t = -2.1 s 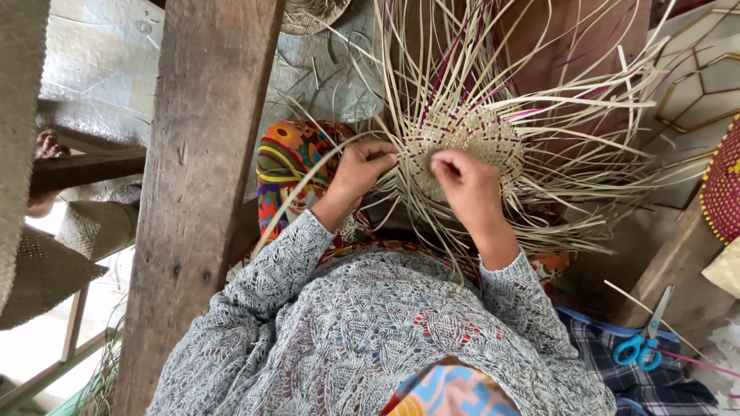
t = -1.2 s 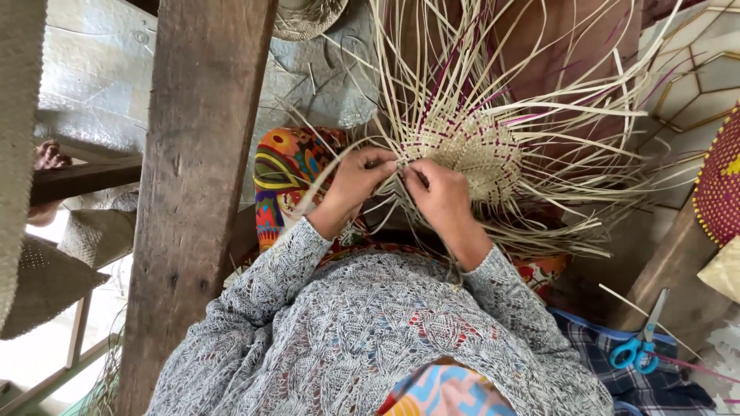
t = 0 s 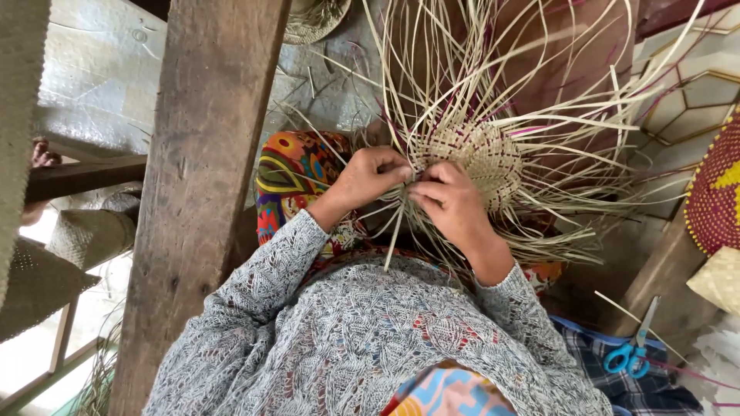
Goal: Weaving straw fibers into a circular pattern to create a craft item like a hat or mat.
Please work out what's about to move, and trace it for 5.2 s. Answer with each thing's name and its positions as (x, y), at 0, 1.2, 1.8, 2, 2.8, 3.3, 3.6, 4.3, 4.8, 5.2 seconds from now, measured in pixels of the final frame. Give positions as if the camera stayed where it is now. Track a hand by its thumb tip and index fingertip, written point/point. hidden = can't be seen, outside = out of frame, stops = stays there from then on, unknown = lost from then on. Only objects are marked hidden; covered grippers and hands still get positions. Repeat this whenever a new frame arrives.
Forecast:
left hand: (409, 167)/(413, 167) (404, 174)/(405, 176) (403, 170)/(405, 171) (396, 161)/(404, 164) (401, 156)/(394, 147) (402, 158)/(398, 151) (405, 156)/(397, 145) (407, 156)/(399, 146) (410, 160)/(403, 150) (408, 159)/(406, 150)
right hand: (416, 192)/(415, 187) (401, 161)/(402, 167) (397, 151)/(400, 146) (415, 172)/(422, 176) (408, 154)/(402, 145) (384, 157)/(385, 156) (459, 136)/(460, 136) (399, 142)/(389, 139) (415, 125)/(419, 124) (408, 135)/(422, 140)

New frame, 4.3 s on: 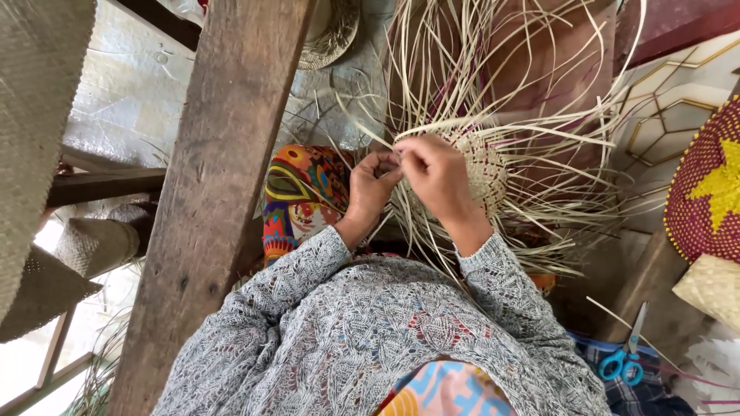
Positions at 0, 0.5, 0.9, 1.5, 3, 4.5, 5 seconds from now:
left hand: (409, 167)/(402, 158) (412, 170)/(405, 161) (410, 171)/(408, 162) (388, 174)/(371, 183) (403, 169)/(402, 180) (415, 181)/(414, 180) (411, 178)/(408, 178)
right hand: (403, 152)/(393, 149) (417, 138)/(421, 137) (410, 148)/(423, 154) (380, 207)/(371, 199) (588, 108)/(581, 114) (422, 175)/(424, 175) (422, 185)/(418, 185)

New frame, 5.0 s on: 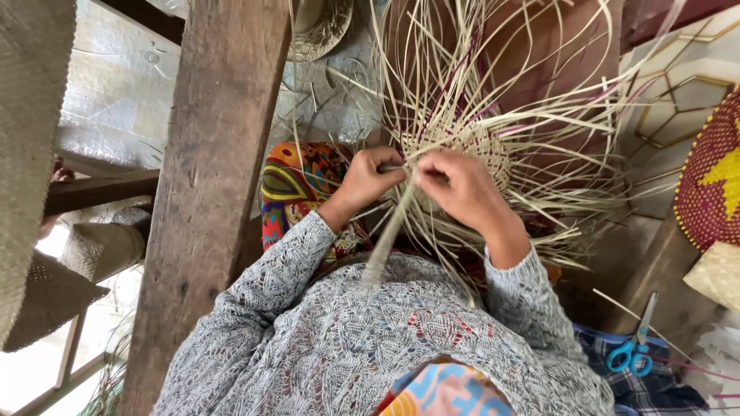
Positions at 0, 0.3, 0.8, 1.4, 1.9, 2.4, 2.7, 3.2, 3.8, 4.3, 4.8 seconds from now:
left hand: (408, 172)/(405, 172) (404, 172)/(406, 171) (413, 178)/(410, 175) (407, 167)/(409, 169) (363, 177)/(361, 179) (389, 172)/(389, 153) (401, 157)/(397, 154) (404, 160)/(408, 159) (404, 152)/(408, 152) (405, 160)/(400, 144) (398, 150)/(399, 144)
right hand: (419, 180)/(414, 180) (425, 191)/(429, 183) (420, 150)/(410, 156) (412, 156)/(415, 157) (341, 206)/(340, 203) (323, 227)/(307, 232) (416, 148)/(411, 142) (403, 142)/(404, 137) (429, 177)/(420, 177) (407, 128)/(406, 128) (401, 122)/(411, 122)

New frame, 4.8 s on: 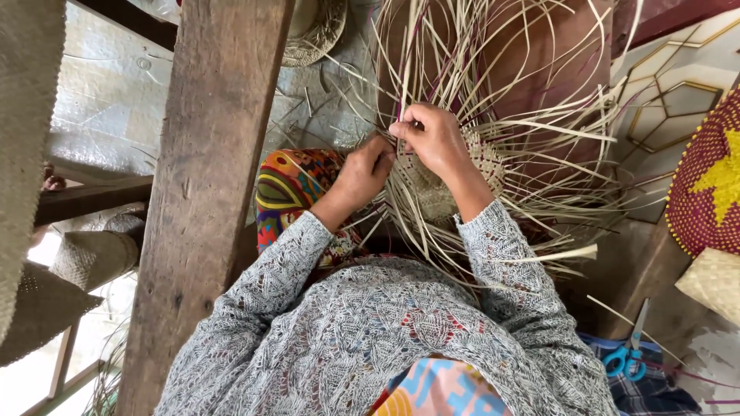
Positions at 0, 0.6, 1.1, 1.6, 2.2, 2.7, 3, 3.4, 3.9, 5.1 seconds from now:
round woven straw piece with loose strands: (451, 176) (449, 170) (452, 165) (460, 158) (486, 163) (488, 180) (495, 160) (486, 167) (464, 160) (466, 167)
left hand: (393, 159)/(394, 153) (394, 152)/(389, 148) (407, 140)/(409, 141) (431, 128)/(425, 127) (368, 190)/(393, 146) (403, 246)/(410, 240) (383, 269)/(390, 265) (386, 223)/(380, 215) (394, 192)/(404, 152) (428, 150)/(440, 120)
right hand: (395, 131)/(406, 131) (401, 123)/(414, 128) (425, 166)/(420, 168) (394, 224)/(436, 227) (454, 207)/(467, 207) (452, 231)/(466, 229) (477, 203)/(490, 204) (444, 217)/(454, 208) (419, 220)/(420, 190) (445, 175)/(464, 141)

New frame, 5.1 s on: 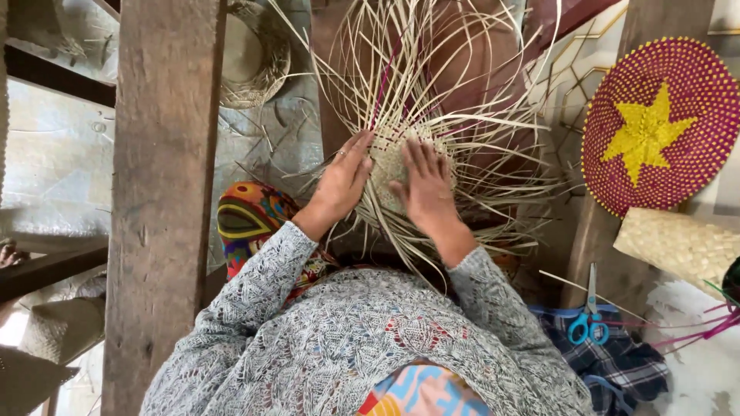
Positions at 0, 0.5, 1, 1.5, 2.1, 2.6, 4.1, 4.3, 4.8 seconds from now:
round woven straw piece with loose strands: (408, 170) (400, 144) (401, 145) (400, 145) (401, 148) (400, 150) (397, 160) stops
left hand: (368, 160)/(374, 131) (389, 149)/(395, 121) (382, 153)/(384, 134) (353, 174)/(378, 138) (366, 192)/(377, 193) (373, 201)/(384, 198) (366, 226)/(388, 213) (370, 225)/(384, 219) (372, 224)/(382, 216)
right hand: (388, 180)/(400, 147) (386, 135)/(385, 110) (419, 180)/(406, 152) (412, 205)/(401, 173) (451, 167)/(446, 155) (434, 196)/(428, 181) (431, 231)/(423, 220) (428, 201)/(425, 192) (423, 195)/(422, 189)

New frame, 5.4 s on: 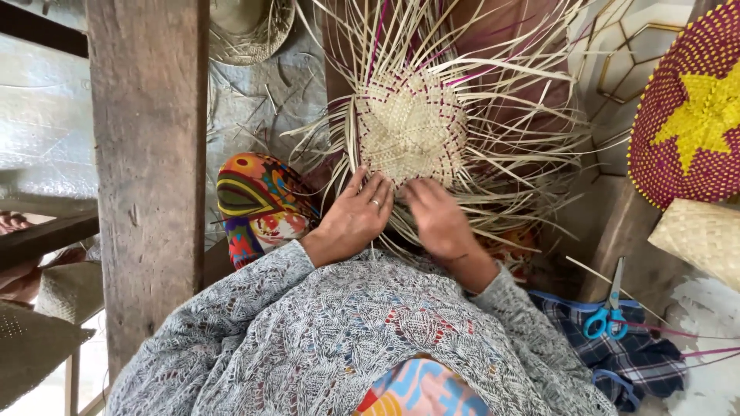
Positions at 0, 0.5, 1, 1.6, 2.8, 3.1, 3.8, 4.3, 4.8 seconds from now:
round woven straw piece with loose strands: (409, 129) (406, 127) (409, 129) (421, 110) (422, 103) (423, 105) (412, 121) stops
left hand: (375, 214)/(392, 196) (375, 202)/(371, 199) (376, 200)/(375, 196) (385, 177)/(397, 168) (391, 182)/(403, 159) (394, 180)/(405, 161) (390, 203)/(399, 185) (374, 197)/(386, 180) (366, 201)/(387, 188)
right hand: (414, 203)/(404, 190) (390, 179)/(363, 161) (389, 180)/(364, 158) (407, 135)/(431, 92) (449, 137)/(461, 104) (457, 168)/(448, 145) (424, 135)/(433, 98) (373, 119)/(402, 74) (391, 118)/(415, 79)

